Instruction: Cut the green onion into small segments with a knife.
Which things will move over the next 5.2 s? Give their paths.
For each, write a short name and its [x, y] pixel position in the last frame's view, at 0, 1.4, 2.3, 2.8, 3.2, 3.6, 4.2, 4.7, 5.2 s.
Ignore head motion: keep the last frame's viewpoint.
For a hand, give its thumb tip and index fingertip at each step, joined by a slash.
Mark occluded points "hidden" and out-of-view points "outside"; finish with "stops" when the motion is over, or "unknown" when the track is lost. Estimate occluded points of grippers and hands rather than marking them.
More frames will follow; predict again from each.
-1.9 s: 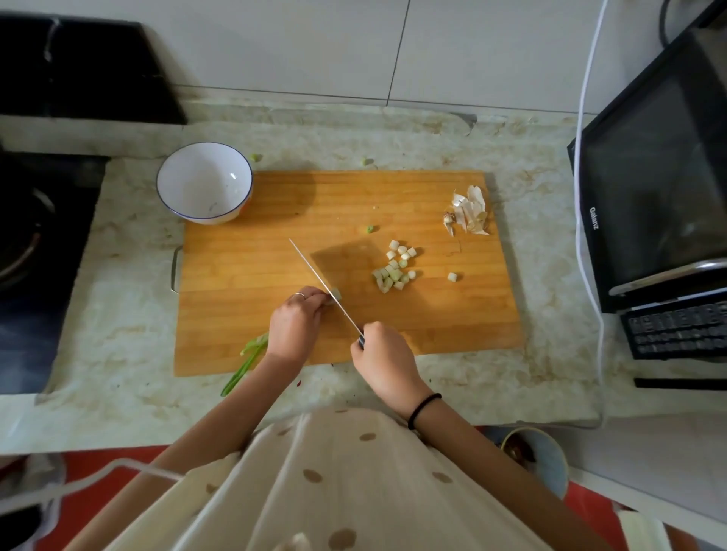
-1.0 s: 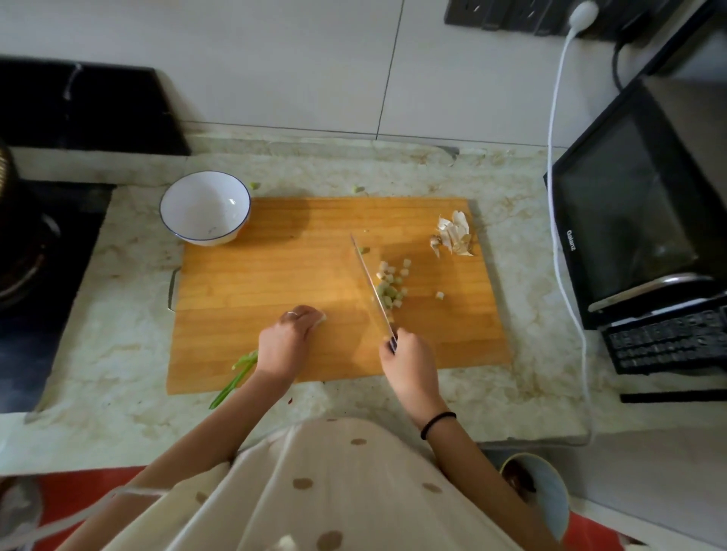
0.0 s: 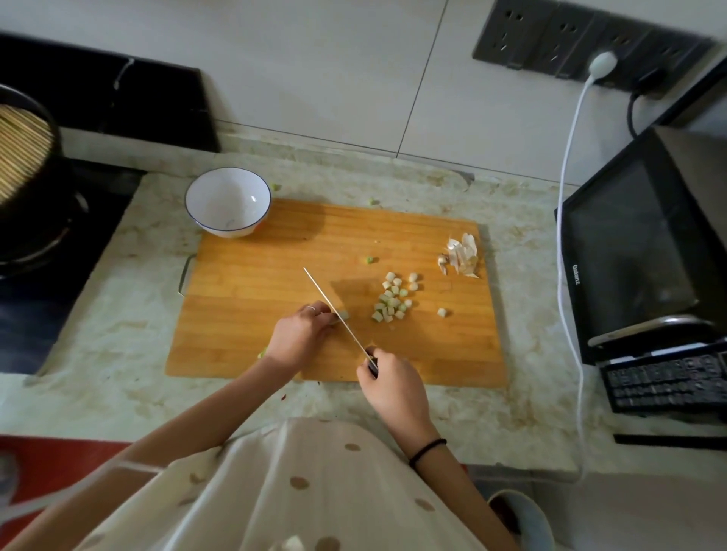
kitchen knife with black handle: [338, 317] [344, 291] [339, 307] [330, 312] [330, 304] [328, 288] [333, 288] [369, 287] [345, 314]
left hand: [327, 333]/[337, 326] [323, 324]/[333, 325] [309, 333]/[331, 320] [308, 335]/[334, 323] [306, 336]/[332, 325] [307, 333]/[331, 325] [305, 339]/[334, 323] [305, 337]/[330, 314] [311, 339]/[335, 320]
right hand: [364, 360]/[371, 372] [361, 329]/[362, 344] [364, 345]/[376, 367] [361, 351]/[365, 360] [355, 344]/[357, 350] [349, 330]/[351, 338] [354, 325]/[358, 336] [386, 328]/[392, 348] [375, 356]/[377, 369]

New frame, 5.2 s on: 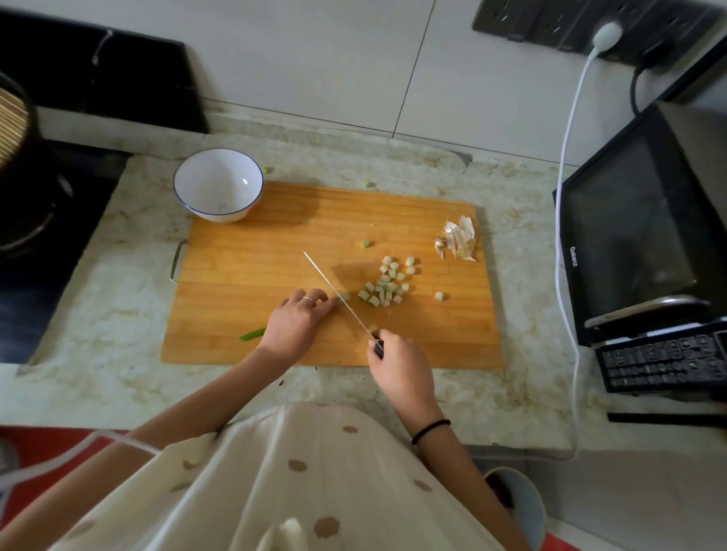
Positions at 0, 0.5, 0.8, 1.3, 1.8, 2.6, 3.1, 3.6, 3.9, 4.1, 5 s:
kitchen knife with black handle: [342, 299] [338, 303] [340, 294] [340, 280] [350, 287] [338, 293] [350, 270] [344, 293] [337, 298] [335, 299] [344, 270]
right hand: [372, 340]/[374, 353] [372, 339]/[373, 341] [369, 337]/[370, 342] [362, 322]/[363, 328] [378, 331]/[381, 345] [366, 335]/[367, 340] [368, 313]/[368, 322] [375, 337]/[381, 352] [372, 338]/[373, 345] [369, 339]/[370, 342] [369, 313]/[371, 323]

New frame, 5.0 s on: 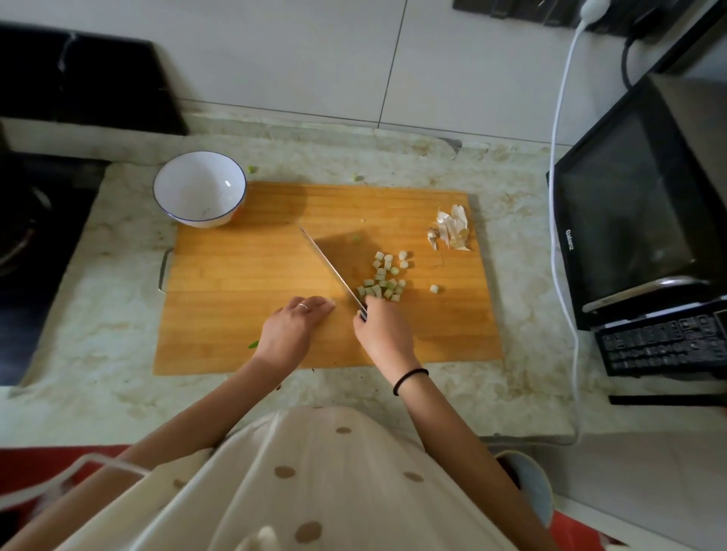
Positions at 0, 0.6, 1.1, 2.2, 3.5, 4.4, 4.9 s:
kitchen knife with black handle: [334, 270] [325, 297] [322, 298] [333, 283] [318, 267] [318, 296] [310, 269]
left hand: [295, 333]/[327, 309] [308, 327]/[327, 313] [304, 325]/[328, 312] [306, 324]/[328, 308] [306, 320]/[326, 312] [313, 317]/[325, 314] [309, 328]/[319, 318]
right hand: [362, 312]/[365, 323] [363, 336]/[365, 344] [357, 335]/[359, 345] [364, 326]/[375, 344] [343, 310]/[348, 324] [357, 337]/[363, 354] [339, 312]/[341, 324]

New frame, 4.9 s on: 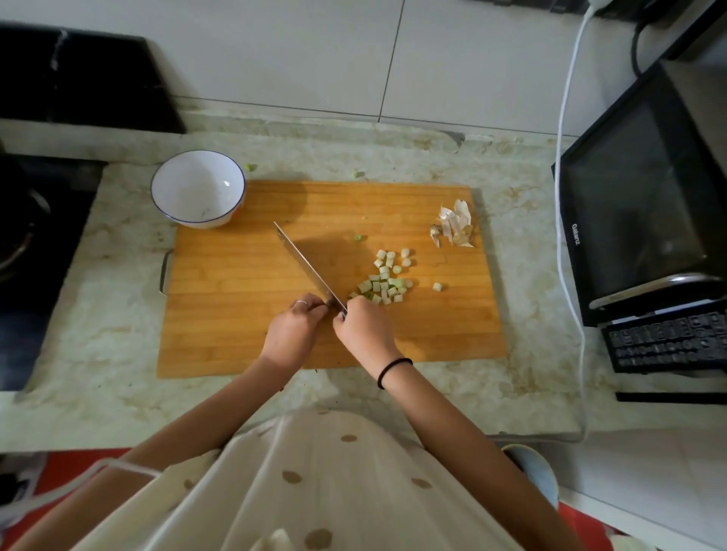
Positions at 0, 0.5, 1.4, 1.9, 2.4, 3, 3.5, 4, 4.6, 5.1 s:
kitchen knife with black handle: [311, 269] [324, 273] [322, 299] [306, 282] [337, 269] [322, 300] [364, 280] [368, 282] [476, 258] [460, 274]
green onion stalk: [328, 306] [330, 310] [327, 307] [326, 309] [330, 309] [326, 309] [308, 306] stops
thin pale scrap of onion skin: hidden hidden hidden hidden hidden hidden [323, 293] [305, 283] [425, 219] [355, 242]
left hand: [311, 329]/[321, 318] [310, 332]/[330, 322] [314, 326]/[323, 319] [315, 321]/[325, 321] [317, 328]/[328, 320] [314, 319]/[322, 315] [310, 306]/[307, 308] [293, 291]/[289, 293] [428, 216]/[427, 215] [348, 249]/[329, 262]
right hand: [341, 313]/[343, 325] [353, 318]/[355, 332] [360, 342]/[366, 358] [340, 325]/[342, 335] [364, 314]/[369, 331] [360, 341]/[370, 360] [381, 325]/[385, 345] [383, 330]/[390, 354] [462, 311]/[469, 338] [453, 326]/[459, 351]

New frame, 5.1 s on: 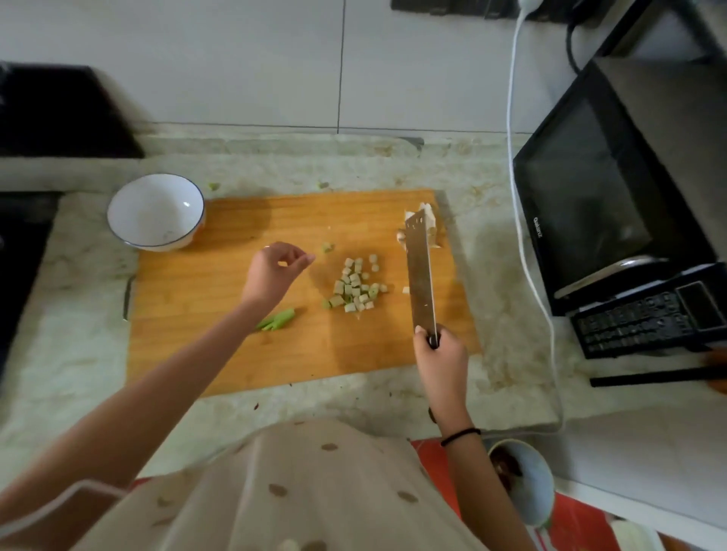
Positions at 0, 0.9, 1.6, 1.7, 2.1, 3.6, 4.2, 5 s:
kitchen knife with black handle: [420, 276] [298, 316] [287, 322] [286, 323] [286, 315] [285, 316] [287, 307] [278, 295]
green onion stalk: [276, 320] [283, 321] [286, 317] [285, 317] [286, 315] [290, 320] [291, 316] [283, 325]
left hand: [310, 260]/[292, 275] [272, 333]/[283, 317] [281, 328]/[289, 321] [282, 328]/[288, 321] [282, 328]/[287, 320] [283, 331]/[291, 323] [280, 329]/[286, 328] [272, 336]/[279, 318]
right hand: [420, 328]/[424, 353] [330, 356]/[342, 377] [331, 353]/[336, 363] [332, 352]/[335, 361] [332, 351]/[338, 369] [328, 351]/[335, 367] [329, 349]/[332, 362] [318, 335]/[328, 352]

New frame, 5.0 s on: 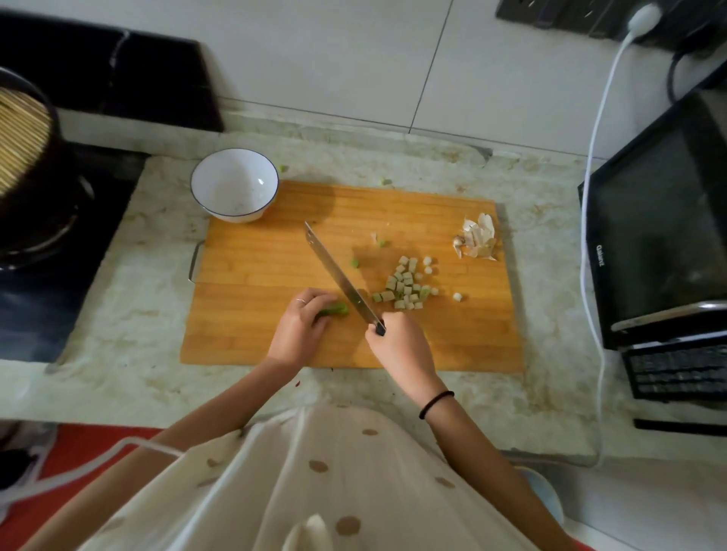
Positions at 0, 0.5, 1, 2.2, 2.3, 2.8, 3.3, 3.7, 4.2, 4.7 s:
kitchen knife with black handle: [342, 279] [337, 303] [331, 287] [337, 305] [336, 296] [334, 270] [326, 297] [321, 281] [327, 296] [322, 297]
left hand: [325, 318]/[334, 302] [322, 321]/[325, 317] [319, 321]/[325, 317] [329, 319]/[335, 314] [328, 319]/[334, 315] [325, 323]/[334, 314] [319, 325]/[329, 318] [322, 323]/[330, 318] [322, 322]/[321, 316] [318, 319]/[322, 315]
right hand: [373, 325]/[384, 343] [375, 348]/[383, 364] [362, 332]/[368, 343] [375, 349]/[378, 364] [372, 344]/[376, 357] [364, 318]/[370, 333] [363, 342]/[368, 356] [355, 323]/[359, 337] [361, 341]/[371, 357] [354, 344]/[359, 356]

